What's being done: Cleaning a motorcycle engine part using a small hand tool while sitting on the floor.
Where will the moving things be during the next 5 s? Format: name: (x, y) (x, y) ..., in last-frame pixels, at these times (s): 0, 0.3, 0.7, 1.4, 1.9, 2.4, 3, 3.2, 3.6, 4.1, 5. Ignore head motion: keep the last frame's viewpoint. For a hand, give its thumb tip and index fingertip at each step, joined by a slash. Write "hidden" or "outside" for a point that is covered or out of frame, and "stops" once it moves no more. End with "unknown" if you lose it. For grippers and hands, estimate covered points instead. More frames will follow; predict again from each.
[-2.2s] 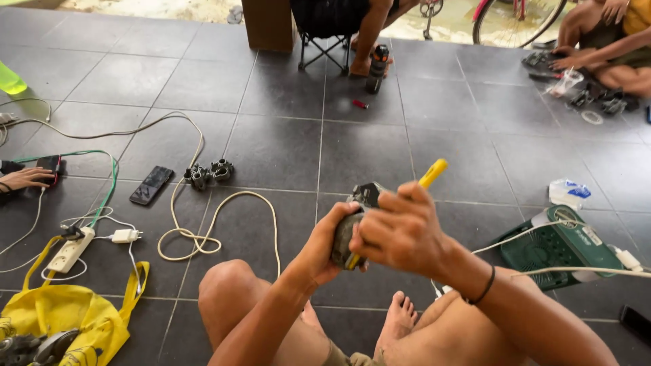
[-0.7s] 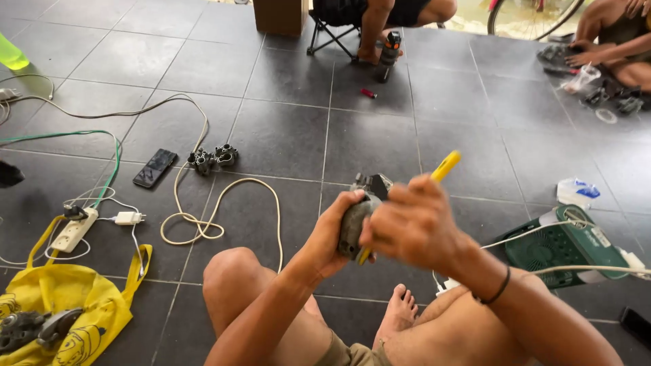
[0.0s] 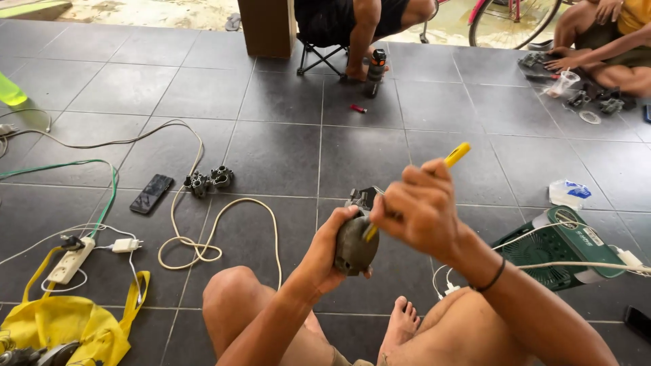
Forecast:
small yellow-handled brush: (415, 192) (409, 201) (401, 217) (414, 202) (410, 206) (389, 220) (395, 220) (393, 233) (393, 225) (402, 220) (411, 204)
right hand: (370, 203)/(393, 227) (359, 221)/(384, 234) (360, 226)/(387, 240) (363, 218)/(387, 234) (359, 219)/(383, 231) (345, 229)/(369, 237) (352, 234)/(374, 241) (344, 246)/(367, 256) (348, 233)/(373, 245) (357, 225)/(380, 243) (366, 212)/(391, 230)

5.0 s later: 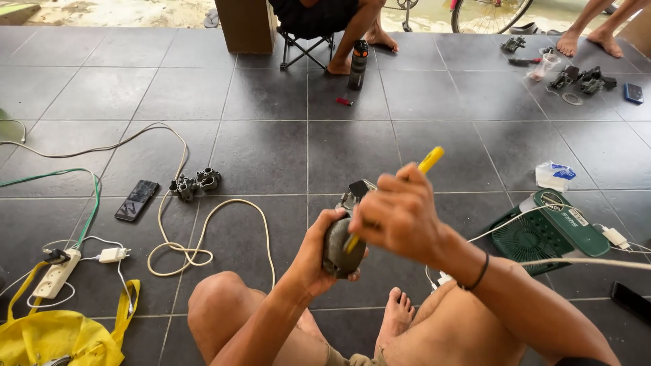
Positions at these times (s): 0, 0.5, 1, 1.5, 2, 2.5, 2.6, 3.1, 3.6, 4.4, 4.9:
grey metal engine part: (343, 246) (346, 252) (340, 249) (344, 249) (340, 247) (349, 248) (353, 248) (379, 247) (378, 245) (355, 244) (347, 251)
small yellow-handled brush: (394, 199) (394, 203) (380, 231) (402, 193) (385, 220) (408, 206) (404, 225) (444, 211) (454, 195) (417, 216) (407, 219)
left hand: (345, 205)/(355, 234) (348, 212)/(362, 233) (347, 213)/(359, 234) (345, 212)/(359, 231) (348, 213)/(359, 237) (353, 211)/(362, 235) (362, 211)/(370, 237) (386, 210)/(396, 233) (383, 206)/(396, 229) (359, 210)/(375, 236) (350, 212)/(360, 236)
right hand: (348, 210)/(375, 226) (349, 211)/(374, 227) (337, 242)/(363, 247) (357, 201)/(380, 219) (345, 227)/(374, 242) (358, 222)/(381, 233) (359, 236)/(384, 239) (397, 221)/(413, 234) (410, 197)/(433, 218) (374, 223)/(405, 237) (363, 228)/(393, 243)

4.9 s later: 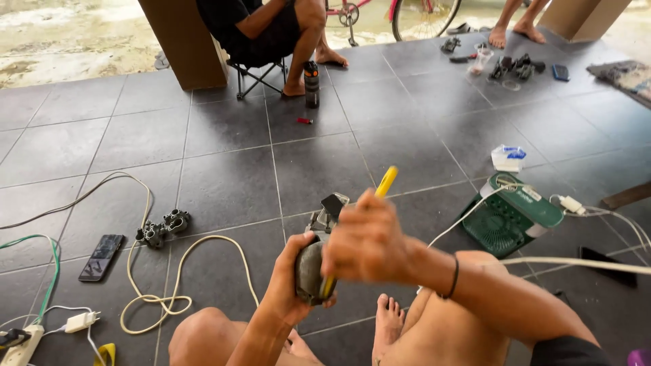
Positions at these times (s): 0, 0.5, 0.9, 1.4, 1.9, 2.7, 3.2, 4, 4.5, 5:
grey metal engine part: (314, 270) (312, 268) (310, 263) (319, 269) (317, 262) (315, 259) stops
small yellow-handled brush: (358, 232) (359, 216) (353, 219) (359, 208) (361, 206) (361, 209) (348, 229) (342, 252) (357, 214) (354, 209)
left hand: (311, 232)/(325, 254) (308, 230)/(326, 246) (309, 230)/(325, 252) (317, 231)/(335, 250) (314, 222)/(329, 248) (312, 221)/(324, 246) (305, 225)/(317, 239) (305, 226)/(318, 242) (308, 222)/(324, 250) (304, 220)/(320, 245)
right hand: (316, 248)/(349, 257) (323, 226)/(349, 239) (313, 243)/(343, 249) (320, 229)/(341, 239) (324, 221)/(351, 237) (320, 223)/(343, 240) (307, 256)/(333, 255) (304, 266)/(327, 271) (322, 232)/(347, 251) (318, 223)/(341, 242)

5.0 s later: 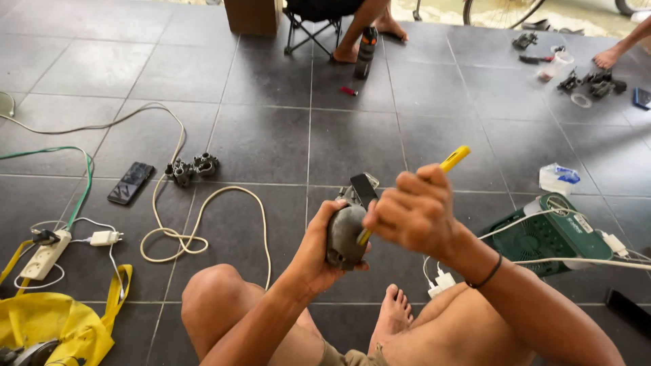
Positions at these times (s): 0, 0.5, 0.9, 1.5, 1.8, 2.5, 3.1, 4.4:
grey metal engine part: (347, 236) (347, 237) (354, 239) (353, 239) (355, 240) (333, 216) (354, 219) (340, 229)
small yellow-handled brush: (413, 195) (397, 216) (416, 187) (410, 186) (408, 180) (383, 178) (406, 193) (428, 199)
left hand: (349, 194)/(358, 223) (357, 201)/(356, 232) (358, 200)/(358, 229) (359, 199)/(356, 227) (361, 200)/(358, 226) (323, 178)/(338, 201) (346, 182)/(362, 200) (328, 198)/(365, 195)
right hand: (370, 201)/(389, 226) (357, 221)/(382, 235) (365, 197)/(389, 215) (361, 197)/(383, 212) (359, 191)/(382, 206) (372, 199)/(370, 185) (395, 189)/(377, 189) (440, 184)/(424, 215)

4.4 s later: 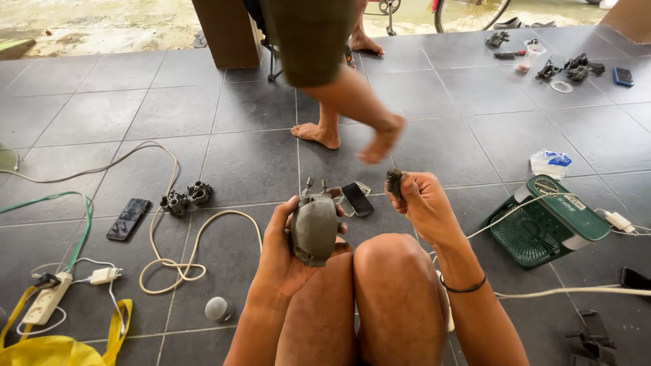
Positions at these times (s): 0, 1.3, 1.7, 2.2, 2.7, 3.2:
grey metal engine part: (314, 228) (331, 257) (318, 273) (254, 342) (270, 328) (286, 313)
small yellow-handled brush: (397, 187) (358, 259) (355, 287) (350, 321) (394, 248) (413, 216)
left hand: (297, 198)/(337, 192) (313, 232)/(336, 212) (308, 280)/(310, 229) (249, 326)/(241, 319) unknown
right hand: (402, 169)/(397, 204) (325, 291)/(335, 223) (320, 304)/(328, 241) (375, 274)/(335, 261) (364, 223)/(359, 202) (416, 226)/(407, 219)

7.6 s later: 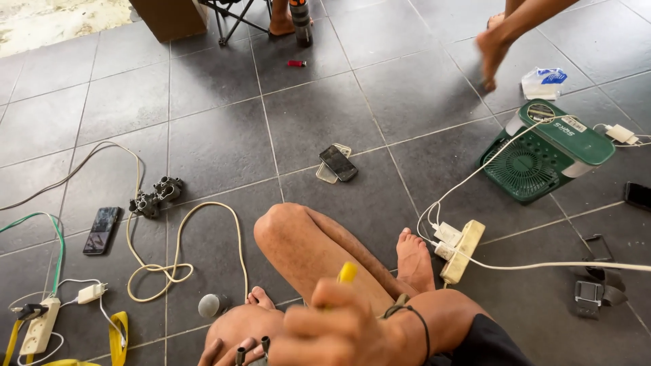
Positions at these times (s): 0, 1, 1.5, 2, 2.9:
grey metal engine part: hidden hidden hidden (271, 338) (329, 277)
small yellow-handled brush: (334, 305) (303, 297) (308, 322) (317, 294) (369, 255)
right hand: (265, 308)/(252, 348) (258, 334)/(259, 350) (294, 317)/(290, 336) (285, 305)/(311, 308) (344, 258)/(367, 263)

